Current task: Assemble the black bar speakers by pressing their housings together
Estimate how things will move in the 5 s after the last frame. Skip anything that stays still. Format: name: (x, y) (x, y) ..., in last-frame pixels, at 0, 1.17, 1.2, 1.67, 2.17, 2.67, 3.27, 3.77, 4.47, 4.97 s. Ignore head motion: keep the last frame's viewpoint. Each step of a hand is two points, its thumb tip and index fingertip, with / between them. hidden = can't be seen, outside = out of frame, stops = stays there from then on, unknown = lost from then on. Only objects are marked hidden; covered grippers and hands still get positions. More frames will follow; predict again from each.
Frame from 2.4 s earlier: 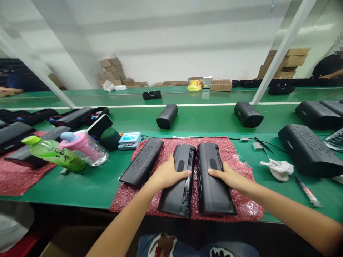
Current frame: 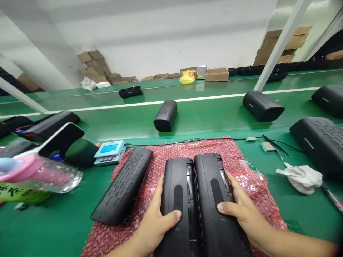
left hand: (181, 205)/(163, 178) (180, 205)/(163, 177) (180, 206)/(163, 177) (179, 206)/(162, 178) (179, 205)/(162, 177) (179, 205)/(162, 178) (180, 207)/(162, 179) (180, 206)/(162, 178) (179, 205)/(163, 176) (170, 195)/(165, 173)
right hand: (220, 203)/(221, 171) (220, 202)/(221, 171) (220, 202)/(221, 171) (220, 203)/(222, 171) (227, 180)/(221, 168) (220, 186)/(221, 169) (220, 188)/(221, 170) (219, 187)/(221, 169) (219, 186)/(222, 169) (218, 189)/(220, 169)

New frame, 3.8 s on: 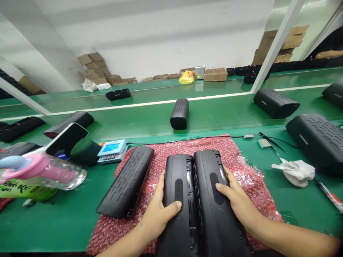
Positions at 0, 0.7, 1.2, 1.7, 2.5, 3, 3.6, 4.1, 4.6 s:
black bar speaker: (217, 197) (217, 197) (216, 199) (213, 190) (214, 192) stops
left hand: (180, 198)/(163, 174) (179, 197)/(164, 172) (171, 189)/(165, 169) (174, 175)/(167, 154) (175, 178)/(166, 161) (175, 179)/(167, 160) (176, 181)/(167, 160) (176, 177)/(166, 159) (175, 176)/(165, 160)
right hand: (217, 180)/(219, 164) (217, 180)/(220, 165) (216, 182)/(218, 164) (210, 170)/(216, 148) (213, 174)/(219, 152) (213, 173)/(219, 151) (213, 174)/(219, 152) (211, 175)/(219, 152) (212, 177)/(217, 153)

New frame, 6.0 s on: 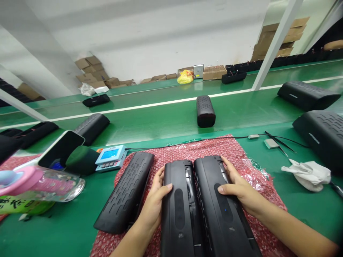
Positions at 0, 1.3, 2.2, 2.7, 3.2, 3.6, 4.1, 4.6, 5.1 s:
black bar speaker: (181, 211) (181, 210) (182, 211) (181, 211) (181, 210) (181, 210) (181, 210) (182, 217) (181, 219)
black bar speaker: (221, 204) (222, 205) (223, 206) (221, 205) (221, 206) (221, 205) (222, 206) (223, 211) (223, 216)
left hand: (171, 182)/(166, 167) (172, 181)/(166, 167) (173, 182)/(166, 167) (172, 182)/(166, 167) (172, 182)/(166, 167) (172, 182)/(166, 166) (173, 182)/(165, 167) (180, 192)/(167, 167) (181, 193)/(167, 167)

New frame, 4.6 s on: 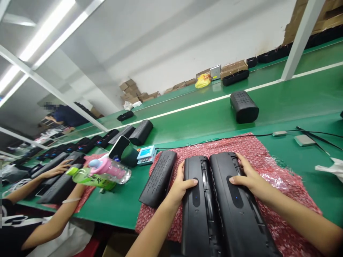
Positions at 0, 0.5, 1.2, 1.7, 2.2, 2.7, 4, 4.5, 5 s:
left hand: (197, 179)/(187, 161) (197, 180)/(187, 161) (199, 188)/(187, 163) (200, 190)/(186, 165) (199, 190)/(184, 166) (201, 197)/(185, 169) stops

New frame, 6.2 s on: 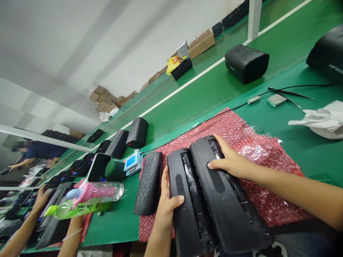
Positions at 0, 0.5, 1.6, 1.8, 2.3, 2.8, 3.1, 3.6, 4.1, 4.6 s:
black bar speaker: (186, 198) (186, 199) (186, 198) (186, 199) (186, 198) (187, 198) (187, 198) (187, 198) (184, 203) (153, 197)
black bar speaker: (223, 189) (223, 190) (223, 190) (223, 191) (224, 190) (223, 190) (223, 190) (223, 190) (221, 195) (170, 236)
left hand: (183, 194)/(167, 167) (183, 194)/(167, 167) (183, 195)/(167, 167) (183, 195)/(167, 167) (184, 195)/(167, 167) (183, 195)/(167, 167) (184, 196)/(168, 167) (183, 196)/(168, 167) (167, 203)/(166, 181) (134, 203)/(137, 185)
right hand: (209, 164)/(212, 134) (209, 164)/(212, 135) (209, 163)/(211, 136) (209, 164)/(211, 135) (209, 163)/(209, 137) (210, 163)/(209, 137) (209, 163)/(209, 138) (210, 163)/(210, 137) (208, 162)/(213, 135) (176, 187)/(167, 154)

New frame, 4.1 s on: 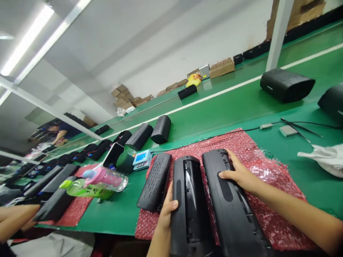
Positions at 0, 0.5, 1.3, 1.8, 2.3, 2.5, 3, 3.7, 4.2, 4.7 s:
black bar speaker: (189, 206) (170, 189) (193, 142) (182, 138) (180, 143) (178, 146) (183, 151) stops
black bar speaker: (230, 201) (206, 205) stops
left hand: (174, 200)/(175, 182) (154, 190)/(157, 175) (196, 149)/(165, 116) (186, 157)/(152, 114) (181, 153)/(148, 115) (186, 166)/(144, 117) (191, 169)/(153, 117) stops
right hand: (220, 171)/(225, 149) (195, 182)/(189, 154) (198, 129)/(201, 110) (186, 152)/(195, 109) (184, 158)/(191, 109) (183, 161)/(193, 109) (186, 164)/(193, 114) (187, 163)/(194, 114) (188, 164)/(196, 113) (189, 163)/(198, 112)

